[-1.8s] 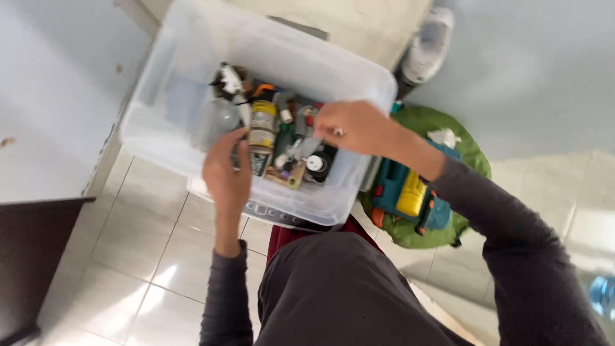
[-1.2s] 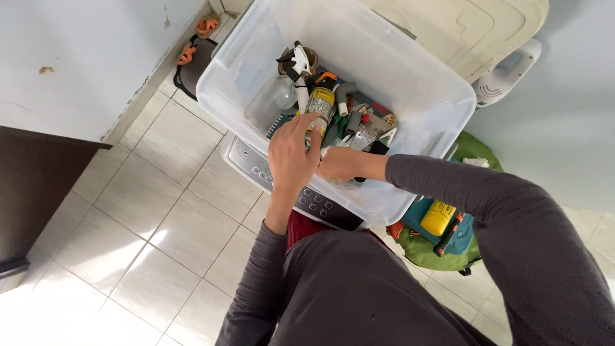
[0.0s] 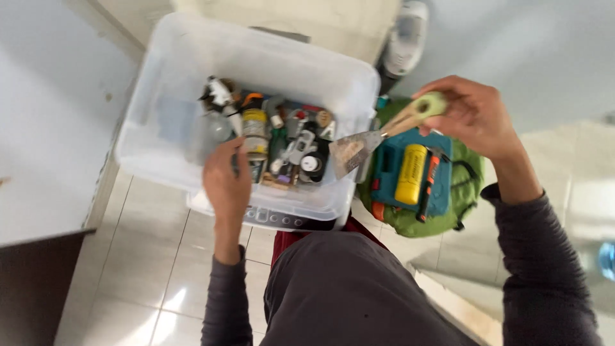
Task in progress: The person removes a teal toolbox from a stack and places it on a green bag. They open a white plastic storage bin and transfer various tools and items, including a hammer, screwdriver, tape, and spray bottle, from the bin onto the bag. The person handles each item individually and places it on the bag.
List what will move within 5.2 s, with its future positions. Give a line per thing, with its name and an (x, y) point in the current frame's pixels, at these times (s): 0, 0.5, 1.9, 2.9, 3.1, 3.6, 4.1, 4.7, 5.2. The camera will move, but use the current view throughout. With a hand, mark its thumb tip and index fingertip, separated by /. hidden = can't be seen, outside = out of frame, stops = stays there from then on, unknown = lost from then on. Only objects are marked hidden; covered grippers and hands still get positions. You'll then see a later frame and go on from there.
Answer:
putty knife with pale green handle: (384, 133) (486, 155) (434, 193) stops
yellow gas can with orange and black nozzle: (255, 128) (255, 128) (255, 128) (255, 128) (255, 128) (248, 124) (257, 136) (487, 62) (487, 149)
left hand: (244, 152)/(243, 141) (295, 134)/(304, 123) (308, 140)/(316, 131) (210, 156)/(215, 138) (217, 156)/(215, 140) (217, 156)/(217, 141) (206, 155)/(211, 134) (302, 134)/(303, 111) (423, 142)/(436, 123)
right hand: (425, 127)/(419, 94) (489, 189)/(502, 192) (452, 207)/(457, 218) (252, 133)/(229, 142) (253, 140)/(239, 150) (247, 134)/(242, 144) (262, 139)/(235, 139) (489, 99)/(494, 16) (487, 132)/(491, 148)

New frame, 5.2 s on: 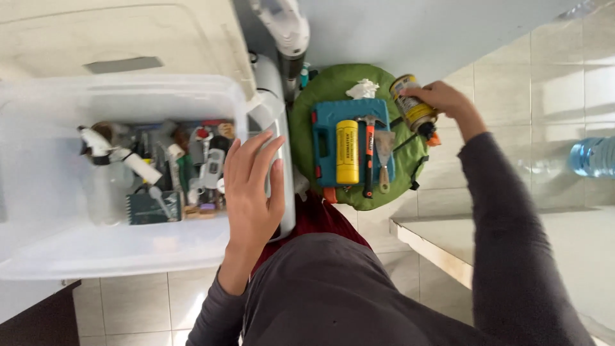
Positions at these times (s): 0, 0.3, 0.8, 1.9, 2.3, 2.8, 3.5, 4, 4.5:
yellow gas can with orange and black nozzle: (414, 106) (404, 122) (387, 128) (394, 125) stops
grey pipe elbow with white end: (169, 140) (169, 140) (169, 140) (169, 140) (169, 140) (169, 140) (159, 145) (282, 57) (393, 125)
left hand: (280, 162)/(282, 139) (298, 150)/(304, 129) (293, 154)/(294, 135) (127, 221)/(106, 204) (106, 264)/(76, 256) (109, 274)/(85, 260) (102, 265)/(84, 249) (155, 209)/(134, 190) (240, 185)/(233, 163)
right hand: (405, 91)/(418, 104) (391, 114)/(409, 109) (378, 122)/(395, 113) (301, 47)/(298, 29) (131, 162)/(110, 151) (166, 130)/(158, 135) (152, 133)/(131, 133) (286, 60)/(276, 37) (397, 135)/(402, 133)

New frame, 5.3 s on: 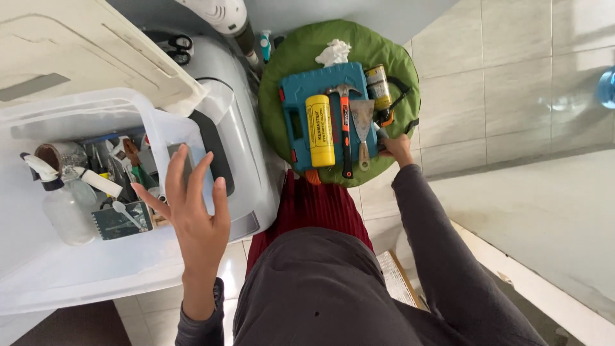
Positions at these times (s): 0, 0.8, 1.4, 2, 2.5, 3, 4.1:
dark green spiral notebook with plastic spoon: (122, 220) (122, 220) (122, 220) (153, 205) (153, 207) (135, 210) (369, 130)
left hand: (221, 179)/(212, 157) (93, 247)/(67, 231) (59, 313)/(32, 301) (65, 314)/(36, 304) (67, 313)/(37, 302) (61, 311)/(39, 299) (162, 225)/(139, 199)
right hand: (383, 141)/(386, 143) (269, 63)/(275, 62) (100, 193)/(92, 197) (150, 195)/(145, 187) (155, 200)/(154, 187) (141, 205)/(141, 190) (378, 128)/(381, 125)

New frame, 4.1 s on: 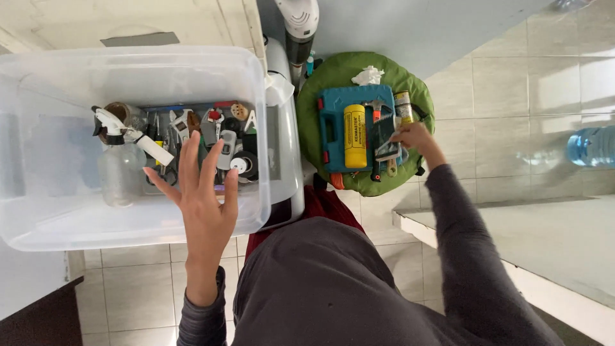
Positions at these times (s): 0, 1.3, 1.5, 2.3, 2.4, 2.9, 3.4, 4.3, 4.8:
dark green spiral notebook with plastic spoon: (386, 139) (370, 142) stops
short grey pipe fitting: (209, 132) (209, 132) (202, 132) (168, 137) (164, 124) (327, 33) (386, 84) (381, 84) hidden
left hand: (238, 168)/(224, 142) (138, 217)/(113, 202) (135, 224)/(113, 209) (133, 218)/(117, 198) (135, 214)/(113, 199) (196, 164)/(166, 137) (226, 146)/(201, 125) (215, 153)/(198, 139) (149, 200)/(125, 188)
right hand: (393, 139)/(395, 138) (209, 112)/(206, 114) (183, 131)/(179, 132) (180, 142)/(164, 129) (178, 133)/(166, 117) (333, 34)/(334, 26) (390, 84)/(394, 83) (396, 73)/(389, 67) (261, 80)/(258, 75)

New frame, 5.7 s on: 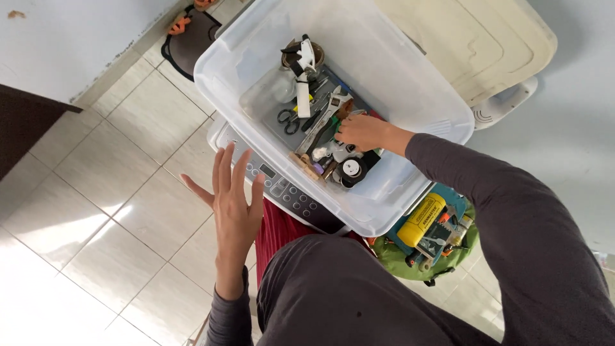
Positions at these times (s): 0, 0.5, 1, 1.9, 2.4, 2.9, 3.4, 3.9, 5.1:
grey digital gadget with small screen: (344, 150) (348, 150) (404, 136) (454, 233) (441, 232) stops
small bottle with white cap: (351, 168) (351, 168) (351, 168) (351, 168) (351, 168) (351, 168) (351, 168) hidden (417, 216)
left hand: (263, 174)/(251, 150) (259, 169)/(248, 145) (316, 155)/(314, 130) (410, 176)/(416, 157) (410, 173)/(414, 147) (355, 133)/(349, 111) (345, 131)/(338, 100) (346, 131)/(333, 94) (354, 126)/(350, 97)
right hand: (359, 148)/(344, 136) (362, 144)/(348, 136) (414, 152)/(412, 121) (441, 238)/(457, 243) (433, 234)/(445, 241) (533, 155)/(538, 161) (361, 153)/(355, 154) (362, 158)/(353, 157) (410, 220)/(421, 212)

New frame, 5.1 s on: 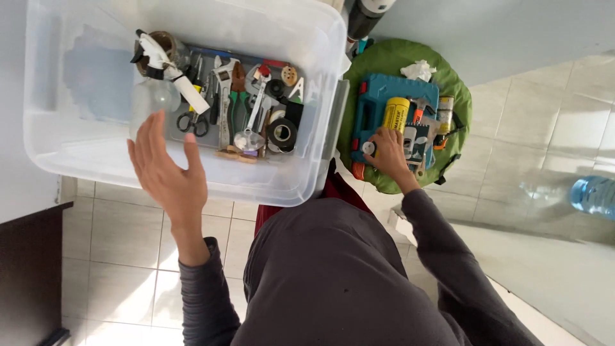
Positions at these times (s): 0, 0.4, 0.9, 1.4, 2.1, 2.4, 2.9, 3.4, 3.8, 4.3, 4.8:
black tape roll: (283, 133) (283, 133) (283, 133) (283, 133) (276, 139) (261, 140) (379, 51) (381, 86) (376, 88) (381, 91) (381, 91)
left hand: (190, 136)/(163, 111) (187, 134)/(166, 113) (184, 133)/(162, 111) (170, 144)/(139, 125) (170, 146)/(146, 126) (175, 142)/(157, 122) (222, 125)/(206, 99) (244, 124)/(234, 101) (233, 138)/(220, 116) (217, 143)/(203, 122) (212, 146)/(188, 122)
right hand: (367, 154)/(372, 141) (369, 151)/(374, 139) (368, 137)/(376, 115) (258, 104)/(249, 95) (274, 132)/(272, 121) (263, 130)/(259, 116) (390, 53)/(401, 49) (385, 83)/(401, 90) (380, 88)/(393, 93) (386, 86)/(406, 83) (282, 129)/(284, 126)

